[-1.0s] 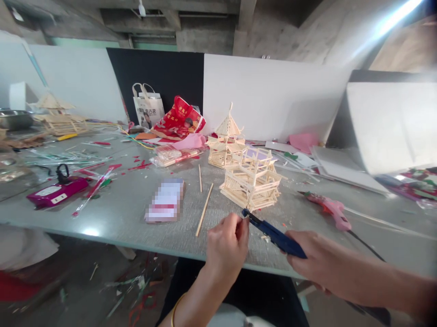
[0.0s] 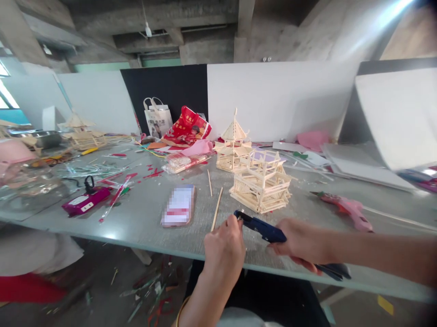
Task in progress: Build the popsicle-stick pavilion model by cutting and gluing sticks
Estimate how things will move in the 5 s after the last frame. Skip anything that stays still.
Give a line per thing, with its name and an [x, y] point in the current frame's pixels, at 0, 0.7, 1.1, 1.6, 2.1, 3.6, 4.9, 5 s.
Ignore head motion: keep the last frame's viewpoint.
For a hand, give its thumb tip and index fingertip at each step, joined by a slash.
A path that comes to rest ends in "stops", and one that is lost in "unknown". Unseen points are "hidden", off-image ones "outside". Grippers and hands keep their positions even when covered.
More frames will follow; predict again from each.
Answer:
dark blue cutters: [279, 236] [295, 184] [299, 170] [294, 174] [290, 172] stops
short wooden stick piece: [239, 219] [226, 189] [263, 138] [265, 150] stops
left hand: [237, 223]/[235, 229] [230, 191]/[230, 201] [265, 143]/[260, 146] [263, 151]/[261, 152] stops

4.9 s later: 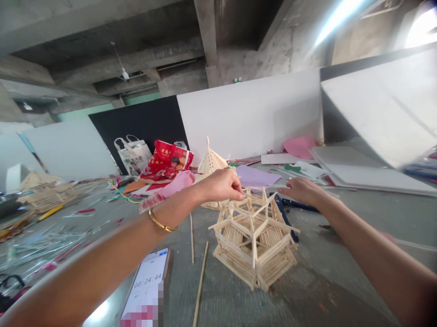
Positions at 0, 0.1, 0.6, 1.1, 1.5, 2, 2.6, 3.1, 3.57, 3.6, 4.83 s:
pink hot glue gun: [386, 239] [386, 239] [386, 239] [386, 239] [386, 239] [386, 239] [386, 239] [386, 239] [386, 245] [384, 245] [378, 200]
long translucent glue stick: [417, 245] [417, 245] [417, 245] [417, 245] [417, 245] [417, 245] [417, 245] [417, 245] [417, 245] [417, 245] outside
short wooden stick piece: [245, 194] [245, 194] [245, 193] [250, 189] [250, 189] [254, 188] [260, 196] [259, 197] hidden hidden hidden
left hand: [242, 199]/[240, 200] [242, 199]/[240, 200] [244, 198]/[241, 199] [239, 193]/[238, 194] [237, 192]/[237, 194] [249, 182]/[249, 184] [259, 201]/[260, 202] [259, 200]/[261, 198] [263, 197]/[259, 194] [262, 196]/[259, 193] outside/[414, 274]
right hand: [278, 189]/[290, 193] [279, 189]/[290, 193] [277, 176]/[274, 175] [272, 204]/[264, 200] [275, 203]/[263, 199] [291, 177]/[291, 178] [327, 211]/[322, 210] [394, 233]/[378, 219] [375, 253]/[416, 268] [374, 254]/[411, 267] [366, 212]/[368, 212]

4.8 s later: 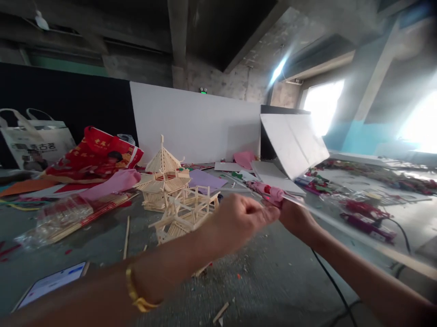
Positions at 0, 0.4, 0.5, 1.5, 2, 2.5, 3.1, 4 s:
pink hot glue gun: [271, 193] [270, 181] [272, 179] [279, 178] [281, 180] [258, 179] [287, 171] [248, 196]
long translucent glue stick: [341, 228] [319, 265] [322, 269] [286, 272] [295, 288] [290, 283] [344, 166] [301, 190]
left hand: [277, 206]/[270, 227] [302, 211]/[322, 244] [301, 211]/[321, 246] [282, 212]/[295, 245] [289, 221]/[292, 249] [276, 202]/[280, 225] [200, 166]/[202, 180] [199, 194]/[203, 194]
right hand: [266, 202]/[269, 203] [278, 188]/[275, 180] [278, 188]/[275, 180] [285, 188]/[284, 169] [285, 193]/[282, 168] [264, 192]/[260, 175] [282, 172]/[270, 179] [248, 199]/[244, 211]

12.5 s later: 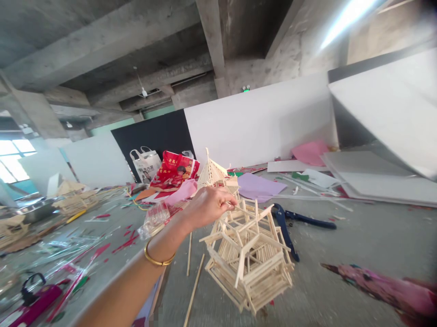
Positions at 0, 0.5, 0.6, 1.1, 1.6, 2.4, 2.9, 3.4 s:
pink hot glue gun: hidden hidden hidden [406, 243] [406, 258] [360, 227] [338, 213] [329, 205]
long translucent glue stick: hidden hidden hidden outside outside [435, 224] [398, 205] [402, 195]
short wooden stick piece: [236, 203] hidden hidden hidden hidden [166, 230] [241, 230] [243, 228]
hexagonal wooden stick pavilion frame: [249, 259] [249, 259] [249, 259] [245, 253] [246, 262] [251, 279] stops
left hand: [233, 206]/[238, 207] [204, 233]/[204, 240] [214, 272]/[217, 267] [252, 305]/[250, 303] [245, 307]/[243, 322] [189, 231]/[190, 239] [244, 222]/[235, 233] [247, 220]/[236, 229]

